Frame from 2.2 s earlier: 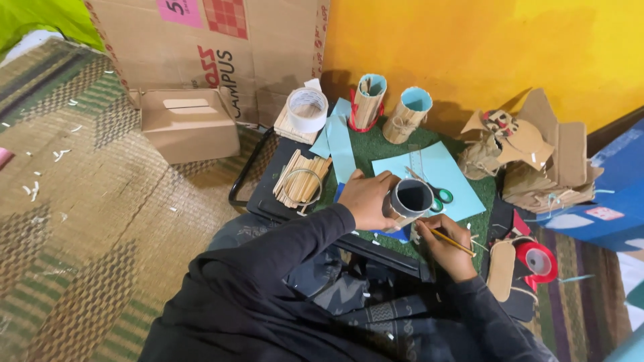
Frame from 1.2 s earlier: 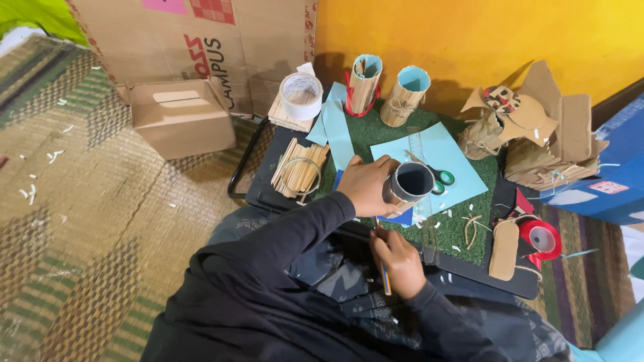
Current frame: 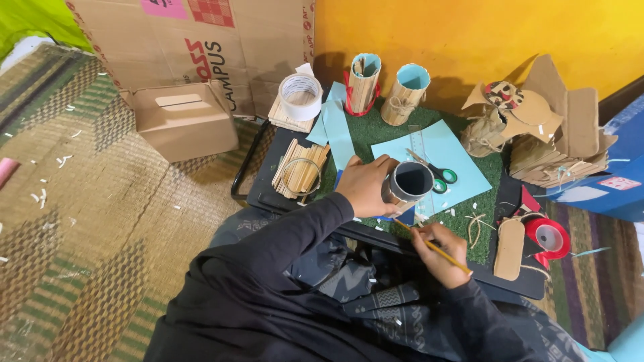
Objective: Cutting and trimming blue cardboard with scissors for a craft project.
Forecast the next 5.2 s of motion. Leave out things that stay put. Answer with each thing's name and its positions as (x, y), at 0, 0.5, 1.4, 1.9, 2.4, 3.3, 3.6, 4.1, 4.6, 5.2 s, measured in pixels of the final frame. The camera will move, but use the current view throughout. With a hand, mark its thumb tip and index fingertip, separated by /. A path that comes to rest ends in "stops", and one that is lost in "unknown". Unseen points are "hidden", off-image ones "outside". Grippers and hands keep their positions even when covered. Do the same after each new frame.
stick-covered tube with grey rim: (408, 186) (405, 185) (321, 134) (350, 127) (365, 123) stops
striped pencil: (435, 247) (467, 235) (519, 230) (505, 232) (499, 224) (457, 207) (452, 208) stops
dark blue cardboard piece: (401, 216) (401, 216) (401, 216) (401, 216) (401, 216) (377, 184) (369, 177) (365, 168) (369, 165) (406, 167)
green and black scissors: (434, 172) (434, 172) (434, 172) (434, 172) (434, 172) (434, 172) (431, 162) (438, 158) (474, 184) (428, 218)
left hand: (398, 208)/(398, 168) (400, 207)/(397, 167) (328, 154)/(304, 135) (358, 147)/(332, 118) (358, 152)/(338, 128) (344, 171)/(341, 161) (335, 163)/(330, 150) (328, 162)/(321, 150) (332, 165)/(325, 152) (368, 192)/(369, 172)
right hand: (412, 231)/(421, 240) (446, 218)/(457, 232) (513, 219)/(512, 228) (494, 224)/(488, 222) (476, 221)/(472, 212) (460, 191)/(466, 186) (442, 178)/(447, 168) (437, 179)/(443, 162) (483, 199)/(477, 181) (422, 232)/(419, 212)

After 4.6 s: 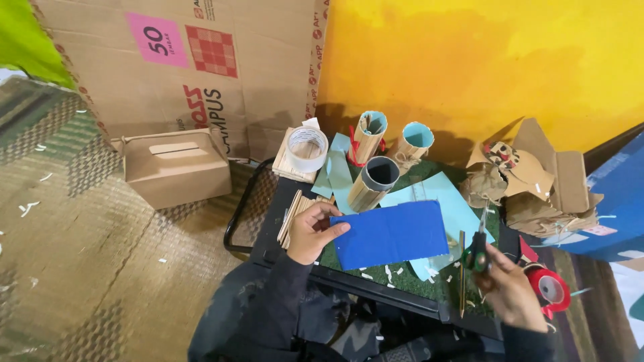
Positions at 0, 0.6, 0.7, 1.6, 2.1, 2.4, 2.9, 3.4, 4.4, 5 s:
dark blue cardboard piece: (389, 234) (417, 235) (415, 237) (403, 259) (407, 265) (407, 265) (408, 267) (407, 269) (406, 272) (399, 276)
green and black scissors: (479, 244) (440, 281) (436, 285) (416, 295) (422, 300) (420, 299) (422, 300) (423, 300) (428, 297) (430, 297)
left hand: (347, 230)/(340, 217) (383, 256)/(384, 236) (383, 262)/(383, 242) (390, 271)/(396, 239) (392, 276)/(398, 239) (393, 277)/(399, 244) (394, 278)/(401, 245) (395, 280)/(402, 253) (393, 281)/(403, 248) (387, 284)/(388, 260)
right hand: (489, 259)/(480, 241) (438, 297)/(429, 273) (430, 302)/(427, 276) (408, 316)/(413, 297) (413, 318)/(415, 304) (410, 317)/(416, 302) (412, 317)/(416, 303) (412, 317)/(416, 302) (423, 315)/(420, 302) (426, 318)/(423, 303)

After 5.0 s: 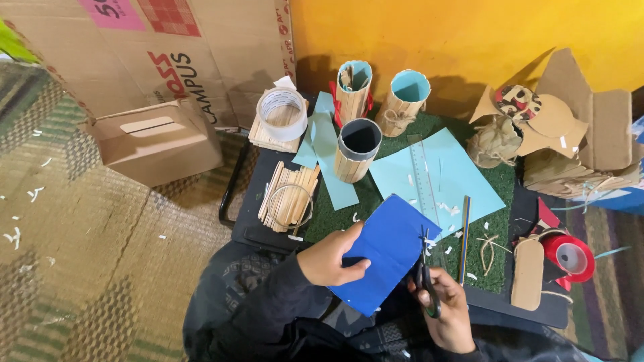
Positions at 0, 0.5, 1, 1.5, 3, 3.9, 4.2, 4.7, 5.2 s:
dark blue cardboard piece: (383, 253) (378, 258) (373, 262) (374, 263) (399, 226) (380, 248) (376, 242) stops
green and black scissors: (425, 271) (425, 275) (425, 279) (422, 279) (440, 267) (435, 286) (423, 276) (428, 275) (434, 275)
left hand: (367, 265)/(370, 237) (361, 269)/(374, 238) (356, 270)/(369, 241) (354, 272)/(361, 250) (412, 269)/(415, 256) (409, 266)/(414, 271) (404, 260)/(409, 269) (409, 265)/(411, 271) (404, 268)/(408, 263)
right hand: (419, 295)/(417, 278) (420, 300)/(420, 282) (422, 304)/(421, 286) (416, 303)/(418, 285) (432, 289)/(433, 276) (427, 305)/(422, 284) (411, 299)/(417, 278) (416, 297)/(420, 283) (426, 302)/(428, 291)

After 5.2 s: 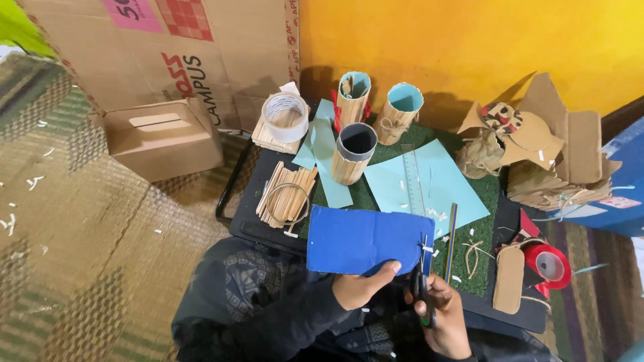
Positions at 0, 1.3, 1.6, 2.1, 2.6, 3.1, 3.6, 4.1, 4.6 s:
dark blue cardboard piece: (369, 240) (379, 235) (378, 231) (380, 231) (381, 224) (382, 224) (387, 231) (356, 230) (365, 244)
green and black scissors: (422, 279) (428, 268) (427, 260) (428, 257) (435, 261) (441, 270) (445, 261) (414, 285) (410, 300)
left hand: (394, 268)/(398, 264) (400, 265)/(403, 261) (400, 261)/(401, 261) (401, 262)/(403, 258) (397, 258)/(398, 248) (397, 261)/(396, 254) (394, 271)/(400, 252) (387, 253)/(385, 244) (398, 266)/(398, 267)
right hand: (413, 303)/(415, 294) (426, 283)/(426, 260) (427, 274)/(422, 254) (429, 269)/(422, 266) (440, 271)/(426, 238) (445, 288)/(420, 256) (443, 274)/(434, 264) (402, 305)/(395, 271) (399, 315)/(395, 287)

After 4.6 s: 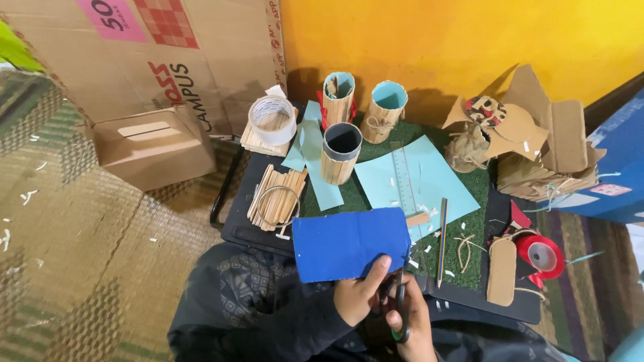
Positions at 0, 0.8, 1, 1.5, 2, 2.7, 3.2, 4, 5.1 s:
dark blue cardboard piece: (351, 244) (346, 259) (345, 261) (343, 265) (345, 267) (346, 266) (348, 266) (352, 264) (353, 244)
green and black scissors: (399, 297) (395, 305) (393, 303) (396, 306) (399, 306) (404, 307) (409, 309) (414, 308) (415, 300)
left hand: (383, 264)/(385, 265) (388, 273)/(391, 288) (389, 275)/(392, 286) (387, 278)/(390, 281) (388, 278)/(393, 282) (388, 282)/(392, 280) (389, 286)/(392, 287) (388, 289)/(391, 288) (378, 279)/(384, 269)
right hand: (387, 313)/(385, 285) (385, 324)/(387, 293) (378, 321)/(386, 290) (380, 325)/(385, 293) (390, 322)/(392, 289) (392, 327)/(395, 292) (400, 330)/(398, 298) (407, 333)/(404, 297) (408, 325)/(407, 295)

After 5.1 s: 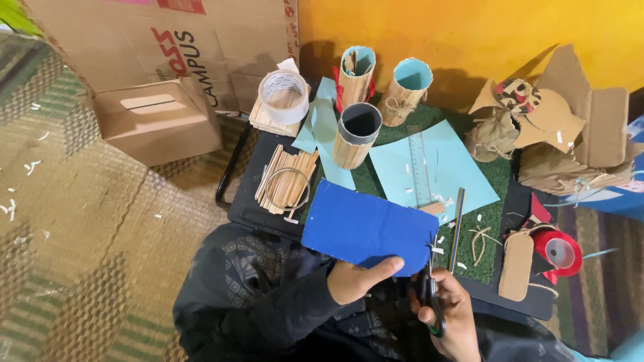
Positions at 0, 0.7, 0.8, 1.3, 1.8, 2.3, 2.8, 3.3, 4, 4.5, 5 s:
dark blue cardboard piece: (369, 228) (363, 227) (363, 228) (366, 232) (369, 237) (369, 242) (370, 244) (372, 248) (375, 258) stops
green and black scissors: (430, 288) (420, 288) (420, 289) (429, 296) (435, 305) (434, 311) (435, 312) (436, 316) (432, 322) (429, 322) (427, 319)
left hand: (395, 266)/(401, 255) (394, 256)/(391, 247) (395, 258)/(392, 250) (396, 268)/(394, 254) (398, 279)/(397, 260) (395, 287)/(396, 258) (391, 291)/(393, 262) (390, 296)/(395, 267) (385, 305)/(397, 279) (383, 305)/(395, 274) (381, 306)/(401, 273)
right hand: (422, 313)/(421, 282) (410, 318)/(417, 282) (409, 318)/(417, 285) (418, 328)/(418, 293) (432, 341)/(423, 299) (425, 344)/(425, 305) (425, 347)/(424, 306) (428, 350)/(427, 315) (431, 350)/(427, 320) (424, 357)/(421, 317) (417, 352)/(420, 317)

